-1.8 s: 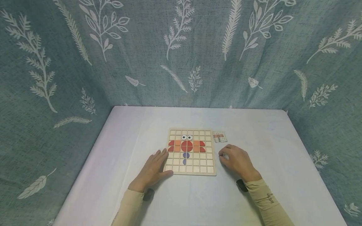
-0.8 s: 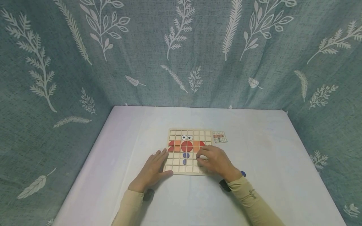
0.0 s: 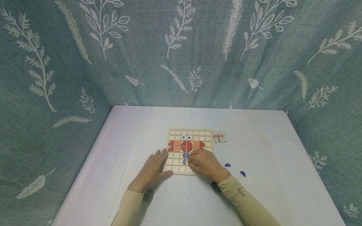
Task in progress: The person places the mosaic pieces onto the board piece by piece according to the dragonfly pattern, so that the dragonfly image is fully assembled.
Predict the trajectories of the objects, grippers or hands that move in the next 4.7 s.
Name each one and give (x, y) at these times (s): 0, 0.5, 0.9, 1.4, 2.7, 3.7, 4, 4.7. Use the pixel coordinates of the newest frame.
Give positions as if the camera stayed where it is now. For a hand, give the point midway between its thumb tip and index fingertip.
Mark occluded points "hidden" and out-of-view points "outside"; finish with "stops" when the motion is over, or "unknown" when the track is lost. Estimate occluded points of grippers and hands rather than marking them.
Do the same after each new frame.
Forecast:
right hand: (185, 162) (185, 162) (182, 162) (184, 164) (221, 162) (220, 165) stops

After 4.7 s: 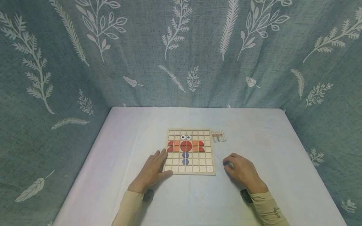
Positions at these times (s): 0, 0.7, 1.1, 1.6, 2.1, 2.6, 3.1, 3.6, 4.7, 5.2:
blue semicircle mosaic piece: (225, 164) (217, 161) (207, 162) (197, 165) (187, 167) (183, 169) stops
right hand: (220, 164) (212, 162) (203, 163) (193, 166) (183, 167) (178, 169) (179, 168) (178, 169) (182, 168) (201, 157)

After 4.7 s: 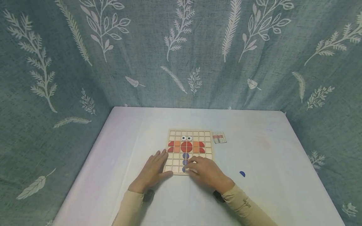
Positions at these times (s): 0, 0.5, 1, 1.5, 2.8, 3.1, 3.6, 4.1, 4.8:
blue semicircle mosaic piece: (242, 174) (242, 174) (242, 174) (242, 174) (241, 174) (241, 174) (240, 172) (240, 173) (223, 168)
right hand: (183, 168) (202, 158) (221, 159) (234, 164) (234, 174) (234, 174) (234, 173) (233, 173) (218, 168)

